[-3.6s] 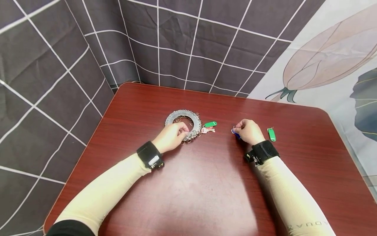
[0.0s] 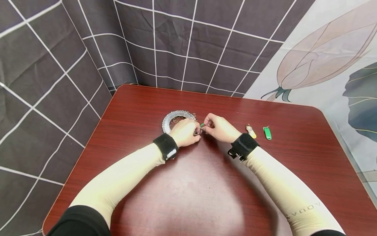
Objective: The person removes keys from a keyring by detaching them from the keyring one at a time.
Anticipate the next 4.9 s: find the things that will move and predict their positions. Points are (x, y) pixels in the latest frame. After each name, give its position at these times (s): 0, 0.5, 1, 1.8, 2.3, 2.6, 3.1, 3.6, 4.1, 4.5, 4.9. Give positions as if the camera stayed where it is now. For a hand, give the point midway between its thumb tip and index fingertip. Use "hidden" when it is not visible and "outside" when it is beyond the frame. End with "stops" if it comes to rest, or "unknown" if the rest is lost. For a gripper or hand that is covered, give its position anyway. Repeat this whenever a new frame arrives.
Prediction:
left hand: (201, 135) (198, 129) (195, 133) (194, 131) (194, 130) (194, 130) (193, 128) stops
right hand: (207, 127) (207, 128) (202, 131) (201, 131) (200, 136) (200, 136) (198, 134) stops

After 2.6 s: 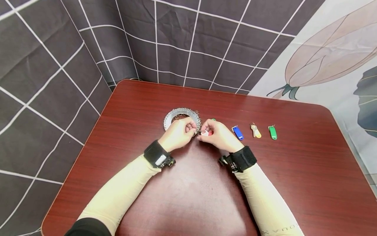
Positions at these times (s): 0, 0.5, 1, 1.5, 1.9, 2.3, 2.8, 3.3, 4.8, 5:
right hand: (203, 136) (202, 134) (202, 135) (201, 133) (201, 132) (200, 133) (201, 129) stops

